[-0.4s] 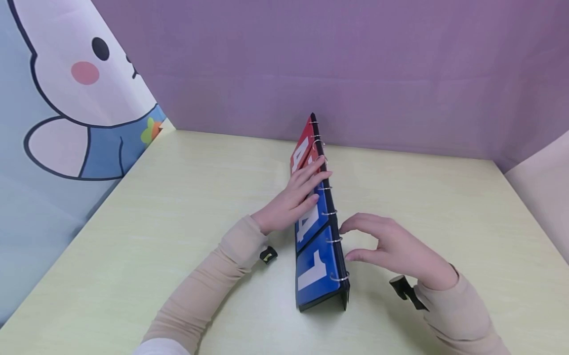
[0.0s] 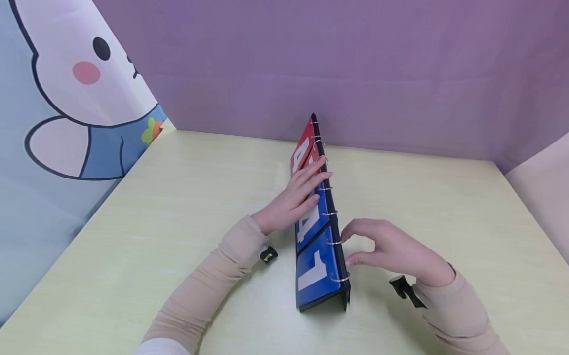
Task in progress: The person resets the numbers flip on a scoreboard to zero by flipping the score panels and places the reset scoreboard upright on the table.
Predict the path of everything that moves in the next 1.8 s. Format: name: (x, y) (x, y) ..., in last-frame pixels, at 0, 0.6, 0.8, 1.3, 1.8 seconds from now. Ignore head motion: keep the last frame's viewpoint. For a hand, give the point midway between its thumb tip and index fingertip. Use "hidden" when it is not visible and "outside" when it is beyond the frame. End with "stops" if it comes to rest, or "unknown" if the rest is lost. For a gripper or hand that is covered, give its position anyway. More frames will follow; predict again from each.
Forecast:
blue number card 1/0: hidden (354, 267) (358, 266) (367, 268) hidden
right hand: (340, 253) (348, 256) (355, 258) (364, 257) unknown

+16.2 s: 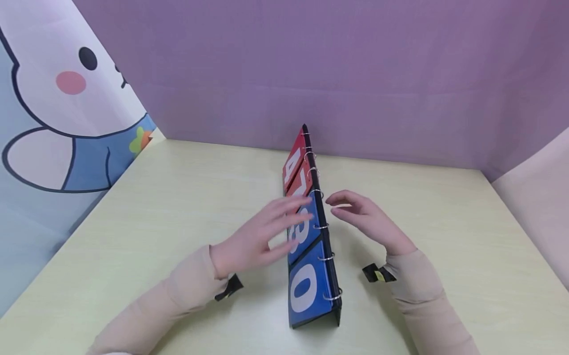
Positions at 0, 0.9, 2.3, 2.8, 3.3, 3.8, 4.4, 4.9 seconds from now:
blue number card 3/2: hidden (340, 228) (363, 217) (371, 204) (372, 199) (367, 194) (361, 189) (346, 182)

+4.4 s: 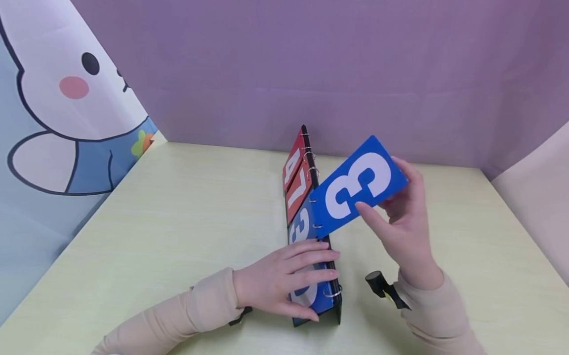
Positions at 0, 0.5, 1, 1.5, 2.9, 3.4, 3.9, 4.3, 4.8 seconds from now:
blue number card 3/2: (357, 186) (343, 181) (313, 169) (270, 219) (303, 224) stops
blue number card 2/1: hidden hidden hidden hidden hidden hidden (338, 228) (350, 223) (350, 222)
right hand: (368, 181) (326, 204) (318, 204) (309, 224) (324, 216) (324, 225) (344, 225) (361, 215) (361, 216)

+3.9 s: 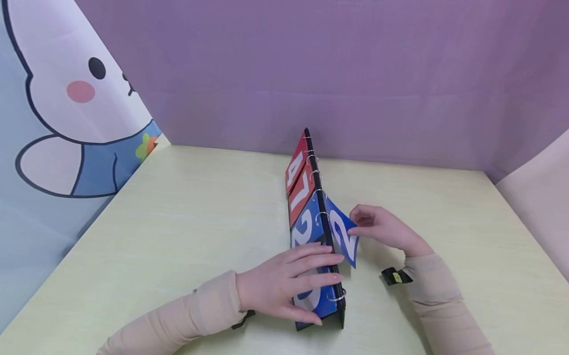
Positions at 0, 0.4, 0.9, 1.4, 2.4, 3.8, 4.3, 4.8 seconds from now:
blue number card 2/1: (341, 231) (353, 226) (353, 225) (352, 225) (369, 214) (375, 189) (370, 180) (362, 174)
right hand: (347, 228) (364, 217) (364, 219) (364, 220) (387, 194) (397, 177) (368, 186) (338, 201)

